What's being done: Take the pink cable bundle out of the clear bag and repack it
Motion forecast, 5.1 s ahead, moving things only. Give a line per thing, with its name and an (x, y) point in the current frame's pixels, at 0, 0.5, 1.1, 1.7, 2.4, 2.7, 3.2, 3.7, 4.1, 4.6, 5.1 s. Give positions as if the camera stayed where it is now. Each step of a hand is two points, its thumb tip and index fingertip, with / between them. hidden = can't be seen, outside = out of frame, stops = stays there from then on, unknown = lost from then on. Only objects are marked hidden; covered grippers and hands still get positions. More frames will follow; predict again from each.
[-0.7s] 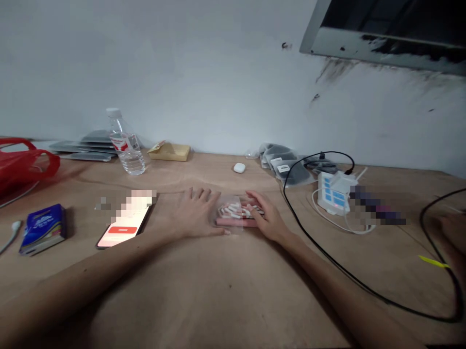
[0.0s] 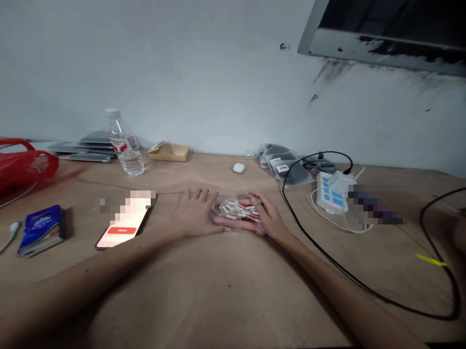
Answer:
pink and white cable bundle: (237, 213) (236, 216) (232, 213) (229, 213) (225, 214) stops
right hand: (254, 198)/(248, 194) (250, 200)/(244, 187) (249, 231)/(241, 199) (245, 227)/(239, 198) (236, 228)/(233, 203) (241, 228)/(237, 206) (242, 227)/(237, 207) (243, 224)/(239, 199) (242, 224)/(240, 197) (243, 222)/(236, 205) (247, 210)/(243, 197)

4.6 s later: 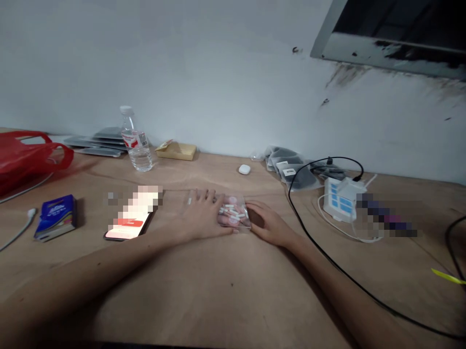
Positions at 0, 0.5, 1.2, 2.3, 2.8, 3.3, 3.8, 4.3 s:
clear plastic bag: (218, 211) (219, 212) (218, 210) (235, 219) (233, 221) (231, 218) stops
left hand: (237, 232)/(227, 198) (236, 229)/(226, 195) (235, 230)/(224, 194) (224, 211)/(222, 196) (223, 205)/(218, 205) (217, 207)/(216, 201) (213, 203)/(216, 196) (216, 207)/(217, 200)
right hand: (247, 223)/(240, 206) (252, 211)/(247, 198) (247, 224)/(240, 199) (252, 213)/(245, 196) (249, 218)/(248, 195) (251, 215)/(247, 200) (252, 213)/(248, 201) (254, 213)/(249, 198)

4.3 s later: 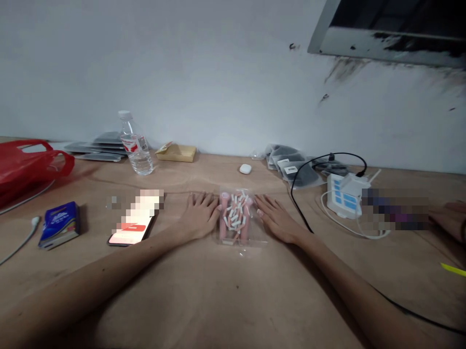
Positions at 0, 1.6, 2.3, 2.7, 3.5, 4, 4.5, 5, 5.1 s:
clear plastic bag: (236, 218) (231, 224) (223, 216) stops
left hand: (218, 208)/(219, 201) (224, 213)/(226, 212) (235, 236)/(232, 202) (233, 237)/(234, 206) (234, 236)/(233, 208) (233, 235)/(235, 208) (233, 238)/(238, 207) (230, 239)/(234, 204) (228, 236)/(231, 203)
right hand: (257, 213)/(252, 197) (258, 207)/(256, 191) (254, 219)/(247, 204) (254, 216)/(248, 212) (253, 216)/(247, 214) (252, 213)/(246, 215) (250, 219)/(248, 222) (261, 217)/(262, 220) (259, 218)/(257, 215)

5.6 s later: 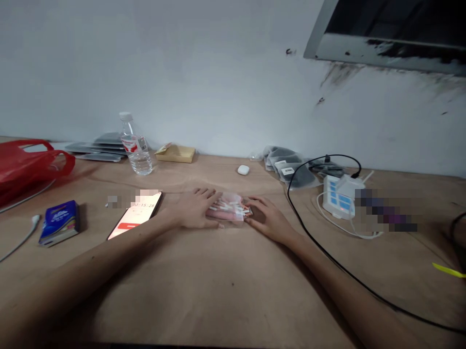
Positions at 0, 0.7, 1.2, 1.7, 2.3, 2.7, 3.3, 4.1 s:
pink and white cable bundle: (227, 209) (229, 212) (234, 213) (242, 214) (251, 213) (254, 209) (252, 211) (234, 215)
clear plastic bag: (215, 208) (216, 210) (215, 211) (217, 212) (217, 212) (220, 206) (207, 188) (217, 181)
left hand: (222, 227)/(223, 197) (222, 230)/(226, 199) (220, 230)/(225, 201) (220, 231)/(227, 201) (222, 232)/(227, 200) (221, 223)/(223, 208) (221, 209)/(214, 189) (228, 225)/(237, 200)
right hand: (247, 219)/(243, 206) (252, 212)/(243, 207) (262, 210)/(255, 209) (260, 213)/(250, 198) (259, 225)/(251, 207) (253, 221)/(247, 199) (255, 225)/(248, 203) (244, 206)/(236, 194)

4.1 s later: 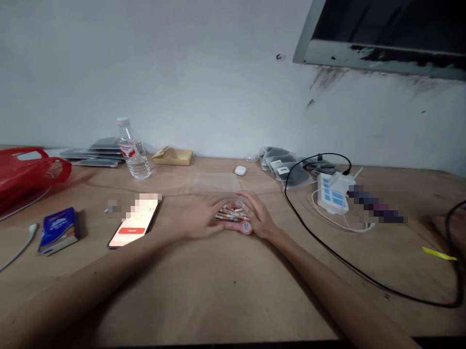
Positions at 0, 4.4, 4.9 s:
pink and white cable bundle: (234, 215) (228, 202) (228, 207)
left hand: (228, 224)/(235, 200) (239, 210)/(243, 211) (240, 216)/(244, 216)
right hand: (243, 206)/(235, 194) (243, 158)/(217, 166) (236, 163)/(213, 171)

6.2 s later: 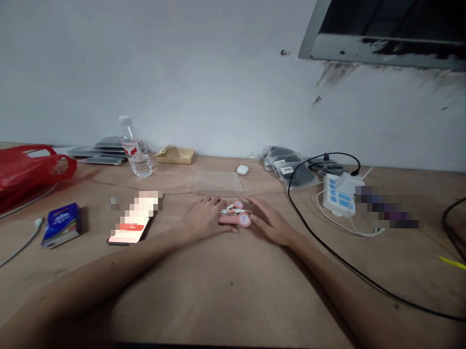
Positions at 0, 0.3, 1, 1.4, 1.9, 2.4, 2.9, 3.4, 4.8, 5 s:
pink and white cable bundle: (229, 213) (230, 218) (231, 217) (230, 217) (231, 218) (233, 217) (228, 218) (230, 218) (249, 210) (251, 208)
clear plastic bag: (218, 181) (218, 181) (218, 181) (218, 181) (218, 181) (218, 181) (218, 181) (219, 184) (209, 195) (210, 198)
left hand: (237, 231)/(228, 208) (239, 230)/(232, 210) (235, 228)/(231, 207) (232, 227)/(230, 207) (233, 227)/(231, 206) (231, 230)/(232, 208) (217, 207)/(224, 184) (218, 207)/(221, 198) (218, 206)/(212, 185) (217, 215)/(214, 188)
right hand: (250, 216)/(243, 197) (248, 222)/(240, 201) (244, 222)/(236, 200) (244, 223)/(233, 203) (242, 227)/(231, 208) (247, 210)/(240, 198) (237, 231)/(227, 208) (238, 230)/(228, 206) (249, 218)/(245, 204) (252, 214)/(248, 204)

